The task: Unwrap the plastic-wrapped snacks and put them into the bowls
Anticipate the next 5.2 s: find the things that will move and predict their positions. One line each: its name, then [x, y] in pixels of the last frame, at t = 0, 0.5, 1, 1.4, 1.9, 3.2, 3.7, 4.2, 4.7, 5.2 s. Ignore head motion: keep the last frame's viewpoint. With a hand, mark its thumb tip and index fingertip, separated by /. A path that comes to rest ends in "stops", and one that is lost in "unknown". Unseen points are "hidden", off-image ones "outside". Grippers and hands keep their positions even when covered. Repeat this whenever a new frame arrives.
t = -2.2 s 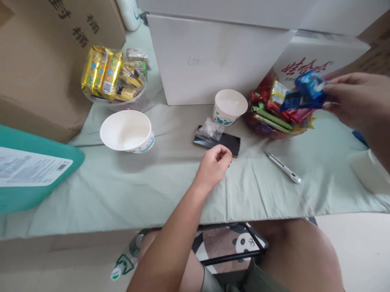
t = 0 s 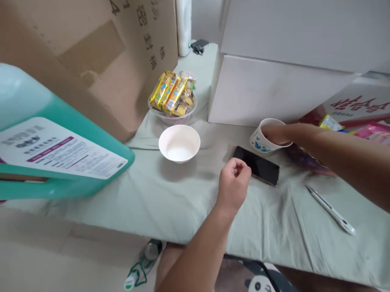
blue snack packets: hidden hidden [337, 141] [337, 141] [337, 141] outside outside outside stops
paper cup with blue print: [274, 129] [274, 127] [274, 127] [274, 127] [274, 127] [274, 127] [274, 127] [274, 127] [274, 127] [282, 130]
red bowl of assorted snacks: [317, 150] [317, 150] [317, 150] [317, 150] [356, 155] outside outside outside outside outside
left hand: [250, 168]/[246, 173] [234, 170]/[231, 177] [249, 175]/[237, 190] [301, 182]/[292, 193] [355, 171]/[348, 158] outside outside outside [386, 156]/outside [300, 144]/[291, 124]

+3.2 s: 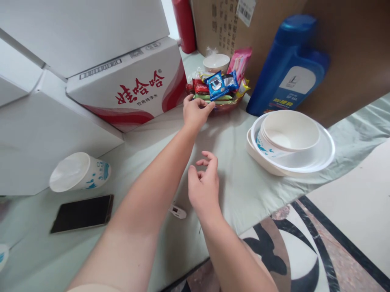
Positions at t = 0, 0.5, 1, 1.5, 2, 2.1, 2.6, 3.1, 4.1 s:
blue snack packets: [221, 84] [224, 72] [218, 63] stops
paper cup with blue print: [79, 173] [79, 173] [79, 173] [79, 173] [81, 177] [86, 175] [201, 114] [227, 87] [207, 90]
red bowl of assorted snacks: [216, 95] [217, 82] [212, 73] [211, 77] stops
left hand: [212, 103]/[207, 109] [227, 92]/[220, 94] [227, 76]/[220, 79] [194, 128]/[194, 131] [90, 188]/[71, 174] [101, 187]/[90, 170] [207, 132]/[207, 118] [227, 101]/[228, 89] [95, 228]/[59, 255]
right hand: [191, 169]/[199, 155] [213, 162]/[217, 158] [221, 162]/[225, 160] [198, 173]/[217, 185] [145, 200]/[171, 207] [145, 199]/[170, 206] [185, 177]/[201, 187] [196, 175]/[209, 185] [148, 209]/[168, 221]

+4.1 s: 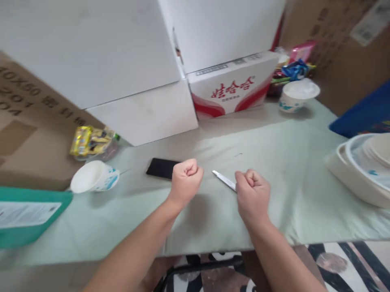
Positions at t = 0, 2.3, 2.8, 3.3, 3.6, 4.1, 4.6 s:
clear plastic bowl: [99, 148] [136, 153] [112, 136] [170, 144] [215, 151] [237, 152] [238, 153]
wide white paper bowl with blue print: [94, 177] [105, 176] [92, 177] [74, 170] [119, 159] [192, 150] [194, 153]
plastic-wrapped bundle of yellow snacks: [89, 142] [119, 158] [121, 167] stops
left hand: [200, 172]/[183, 177] [102, 192]/[95, 186] [87, 194]/[86, 192] [80, 189]/[77, 191] [116, 188]/[111, 192] [194, 172]/[189, 164] [184, 173]/[179, 161]
right hand: [235, 174]/[251, 189] [131, 151]/[133, 145] [103, 142]/[88, 119] unknown

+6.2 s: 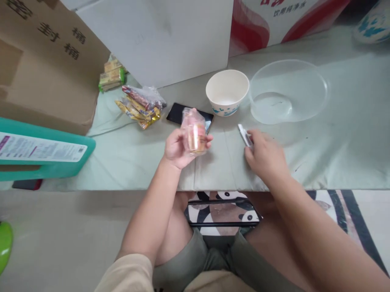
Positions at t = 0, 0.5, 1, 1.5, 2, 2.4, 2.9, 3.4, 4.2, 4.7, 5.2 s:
pink snack packet: [194, 132] [204, 137] [208, 131] [215, 137] [216, 145] [216, 147] [219, 151] [222, 151] [217, 145] [216, 145] [214, 157]
clear plastic wrap sheet: [194, 131] [204, 136] [209, 129] [216, 135] [216, 143] [215, 145] [209, 144] [209, 144] [217, 144] [210, 146] [212, 161]
white utility knife: [246, 138] [239, 139] [226, 138] [252, 135] [257, 139] stops
left hand: [192, 130]/[197, 115] [194, 127]/[197, 116] [208, 127]/[199, 112] [213, 131]/[207, 124] [217, 150]/[211, 138] [206, 140]/[205, 142] [187, 136]/[184, 133] [179, 135]/[177, 134] [181, 128]/[181, 136] [187, 145]/[189, 135] [190, 175]/[191, 181]
right hand: [248, 147]/[244, 134] [236, 140]/[232, 135] [228, 146]/[220, 137] [253, 139]/[250, 131] [233, 149]/[227, 140] [226, 151]/[224, 141] [236, 150]/[224, 147] [247, 145]/[239, 143] [260, 144]/[250, 137] [232, 148]/[227, 135] [231, 169]/[228, 168]

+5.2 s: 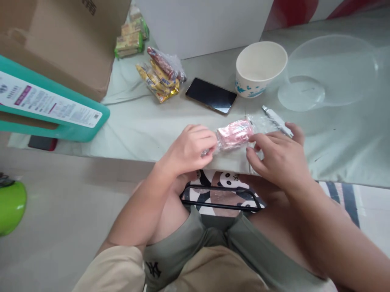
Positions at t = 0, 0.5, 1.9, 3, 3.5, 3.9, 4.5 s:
pink snack packet: [235, 133] [235, 134] [318, 102] [342, 75] stops
clear plastic wrap sheet: [233, 138] [231, 149] [229, 132] [239, 137] [242, 136] [234, 118] [235, 126]
left hand: [208, 149]/[209, 155] [216, 158]/[208, 152] [203, 108]/[197, 115] [215, 122]/[210, 111] [211, 106]/[204, 101] [185, 77]/[194, 99] [201, 93]/[195, 93]
right hand: [251, 147]/[247, 147] [243, 155]/[247, 162] [341, 99]/[324, 94] [294, 106]/[291, 111] [306, 96]/[305, 107] [269, 116]/[277, 110] [275, 116]/[277, 116]

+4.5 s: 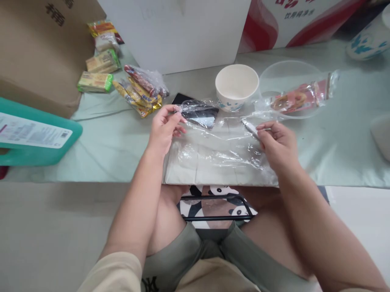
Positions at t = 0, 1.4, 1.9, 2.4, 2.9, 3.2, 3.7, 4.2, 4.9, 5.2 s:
clear plastic wrap sheet: [221, 142] [221, 148] [218, 147] [221, 149] [217, 139] [225, 179] [224, 165] [230, 149] [236, 153] [225, 139]
left hand: [185, 112]/[179, 111] [179, 135]/[175, 135] [137, 113]/[171, 133] [174, 127]/[178, 140] [173, 130]/[174, 121] [189, 144]/[193, 138] [174, 115]/[187, 116] [219, 144]/[219, 141] [208, 138]/[217, 138] [214, 130]/[208, 109]
right hand: [255, 131]/[257, 131] [310, 119]/[285, 142] [287, 137]/[275, 126] [288, 128]/[268, 135] [264, 128]/[280, 113] [268, 128]/[268, 125] [227, 152]/[230, 151] [241, 138]/[245, 141] [258, 131]/[256, 134] [240, 137]/[253, 114]

